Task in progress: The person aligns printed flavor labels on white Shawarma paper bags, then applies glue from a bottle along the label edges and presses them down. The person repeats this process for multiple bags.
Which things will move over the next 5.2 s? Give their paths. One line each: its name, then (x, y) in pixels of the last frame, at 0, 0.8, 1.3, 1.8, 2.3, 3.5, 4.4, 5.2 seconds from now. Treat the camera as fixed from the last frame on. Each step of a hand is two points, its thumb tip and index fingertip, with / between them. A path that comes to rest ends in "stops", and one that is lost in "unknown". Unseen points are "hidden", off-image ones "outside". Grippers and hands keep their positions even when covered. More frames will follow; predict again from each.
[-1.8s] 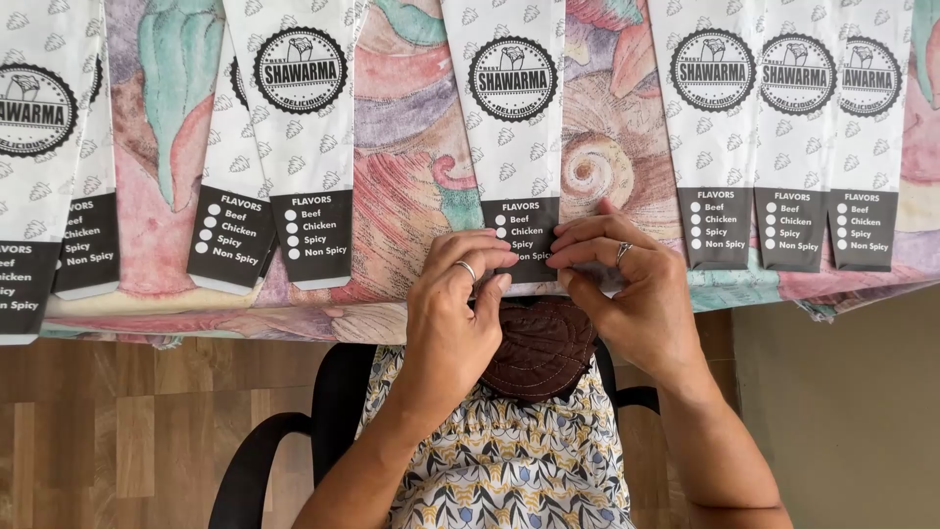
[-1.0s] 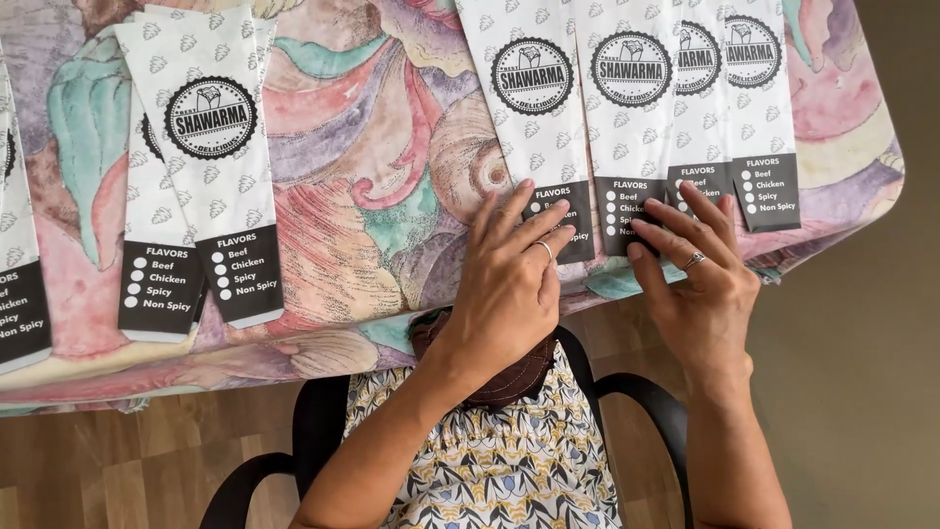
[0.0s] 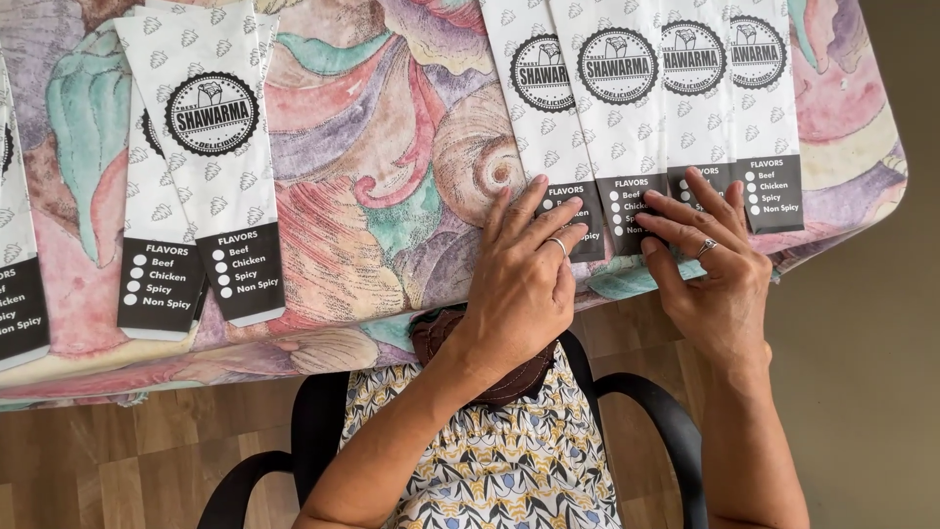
white Shawarma paper bag: (548, 121) (505, 126) (505, 126) (505, 126) (505, 126) (505, 126) (547, 125) (545, 129)
white Shawarma paper bag: (222, 165) (361, 151) (351, 140) (414, 108) (420, 147) (419, 149) (471, 135) (475, 134)
white Shawarma paper bag: (157, 198) (297, 186) (314, 188) (343, 166) (311, 160) (320, 157) stops
left hand: (565, 255)/(583, 227) (413, 270)/(398, 207) (338, 236)/(267, 185) (208, 218)/(87, 193) (394, 233)/(346, 186) (443, 286)/(434, 277) (488, 274)/(494, 246) (536, 276)/(541, 248)
right hand: (650, 235)/(640, 221) (519, 287)/(508, 261) (445, 255)/(438, 262) (559, 232)/(518, 219) (446, 311)/(441, 275) (467, 282)/(467, 281) (571, 258)/(566, 248) (656, 232)/(640, 224)

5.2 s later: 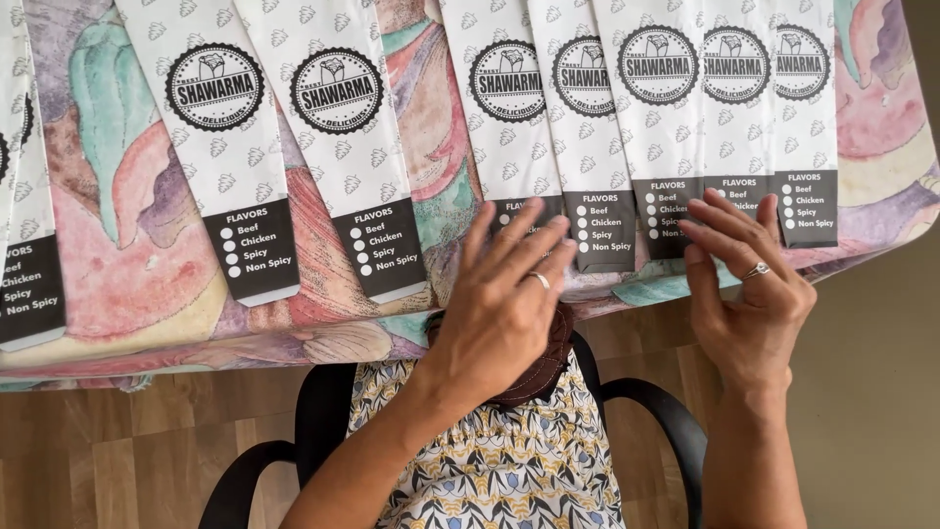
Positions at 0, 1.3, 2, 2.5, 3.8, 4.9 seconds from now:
white Shawarma paper bag: (350, 144) (425, 137) (429, 141) (430, 142) (429, 144) (413, 142)
white Shawarma paper bag: (228, 143) (228, 143) (228, 143) (228, 143) (353, 148) (346, 158)
left hand: (567, 279)/(575, 251) (458, 272)/(444, 237) (453, 302)/(447, 283) (451, 283)/(443, 281) (412, 301)/(387, 270) (378, 295)/(363, 292)
right hand: (696, 240)/(681, 231) (514, 280)/(512, 259) (465, 304)/(471, 283) (467, 288)/(475, 284) (488, 284)/(453, 277) (387, 302)/(393, 298)

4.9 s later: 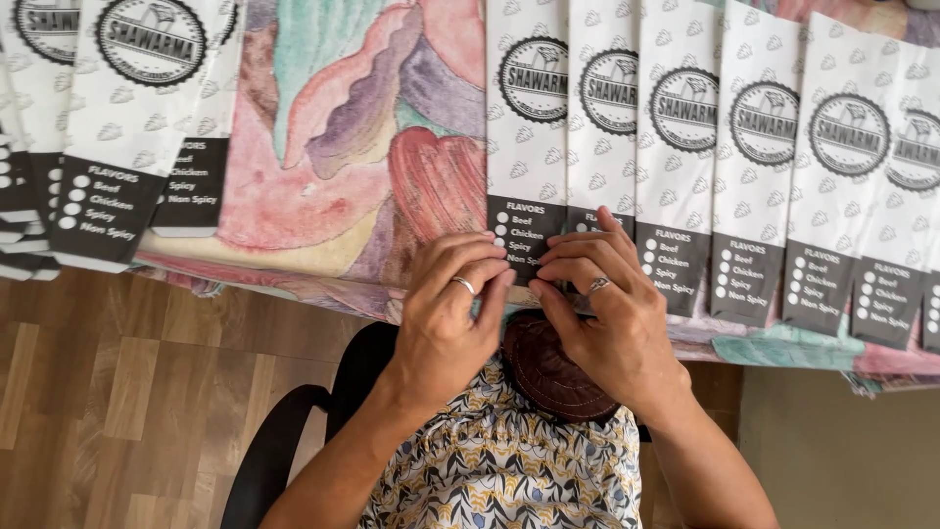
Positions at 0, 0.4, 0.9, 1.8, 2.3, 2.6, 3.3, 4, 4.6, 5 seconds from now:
white Shawarma paper bag: (213, 96) (213, 96) (267, 93) (458, 111) (455, 111) (454, 113) (427, 128) (416, 132) stops
white Shawarma paper bag: (132, 100) (132, 100) (176, 116) (265, 130) (265, 130) (265, 130) (318, 117) (372, 109) stops
white Shawarma paper bag: (44, 81) (44, 81) (44, 81) (44, 81) (44, 81) (44, 81) (97, 135) (181, 151) (181, 155) (198, 147)
left hand: (515, 273)/(505, 266) (472, 272)/(496, 265) (333, 230)/(277, 171) (442, 271)/(434, 241) (434, 273)/(428, 257) (439, 260)/(428, 248) (323, 245)/(298, 192) (349, 219)/(303, 170) (293, 200)/(263, 177) (296, 201)/(256, 173)
right hand: (532, 282)/(542, 280) (534, 283)/(528, 279) (540, 284)/(520, 276) (533, 281)/(512, 266) (458, 280)/(458, 275) (463, 269)/(466, 266) (468, 276)/(439, 263) (466, 284)/(438, 261) (454, 284)/(419, 266) (345, 253)/(353, 255)

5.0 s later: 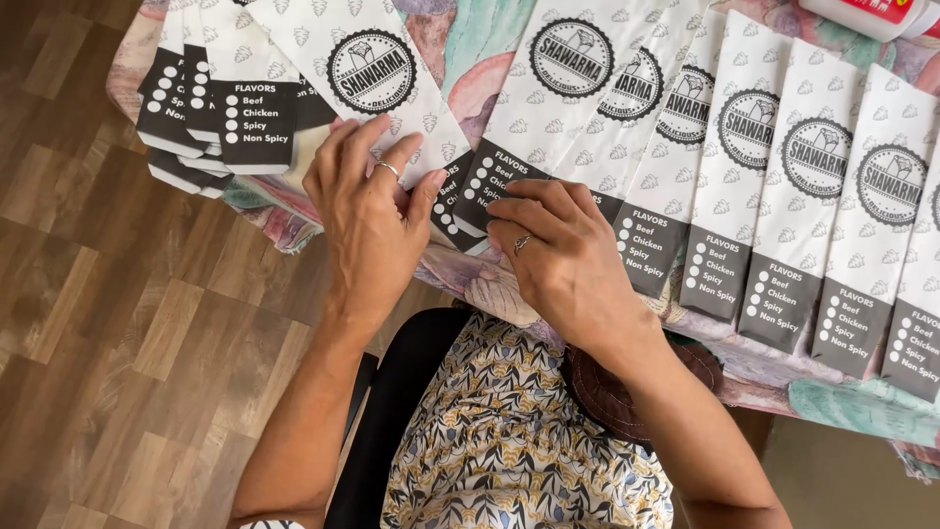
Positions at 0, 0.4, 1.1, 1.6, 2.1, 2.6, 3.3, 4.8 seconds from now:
white Shawarma paper bag: (546, 103) (559, 82) (528, 102) (549, 104) (549, 104) (551, 106) (547, 102) (542, 103)
white Shawarma paper bag: (394, 106) (410, 99) (430, 76) (430, 76) (430, 76) (430, 76) (471, 81) (460, 81)
left hand: (445, 173)/(418, 140) (430, 166)/(419, 126) (493, 232)/(504, 209) (497, 246)/(499, 225) (489, 238)/(495, 230) (484, 226)/(497, 219) (454, 196)/(472, 154) (393, 190)/(421, 168)
right hand: (493, 226)/(497, 230) (577, 166)/(575, 164) (563, 267)/(563, 249) (532, 266)/(540, 247) (513, 251)/(518, 251) (532, 249)/(525, 244) (535, 247)/(505, 224) (458, 218)/(453, 212)

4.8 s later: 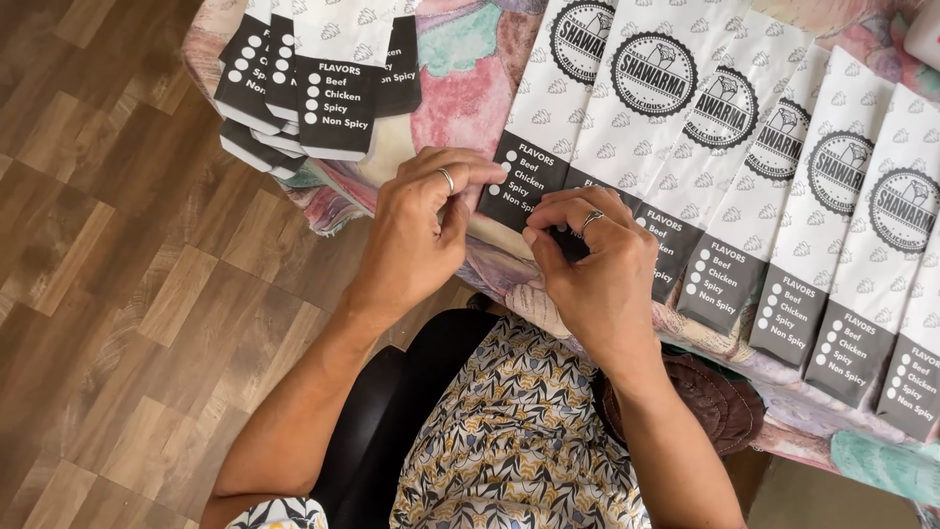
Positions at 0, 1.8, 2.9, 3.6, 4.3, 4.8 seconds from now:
white Shawarma paper bag: hidden hidden (441, 105) (684, 40) hidden hidden
left hand: (466, 193)/(502, 174) outside outside (367, 47)/outside (448, 93)/outside (476, 146)/(478, 68)
right hand: (531, 230)/(530, 224) (528, 233)/(507, 211) (453, 31)/outside (644, 63)/(616, 63) (494, 191)/(510, 157) (493, 216)/(510, 176)

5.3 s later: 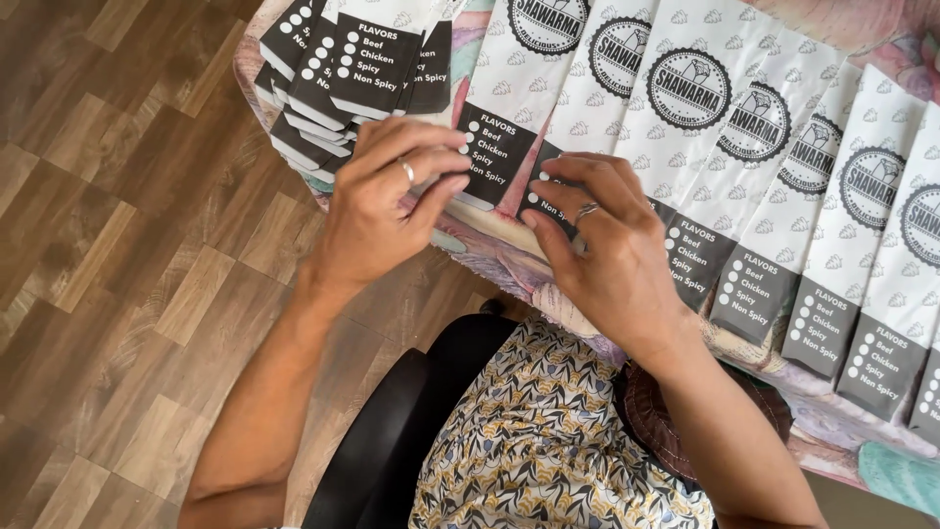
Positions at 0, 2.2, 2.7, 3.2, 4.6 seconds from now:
white Shawarma paper bag: (524, 66) (476, 61) (476, 61) (476, 61) hidden
right hand: (520, 215)/(532, 185) (897, 250)/(908, 238) outside outside outside

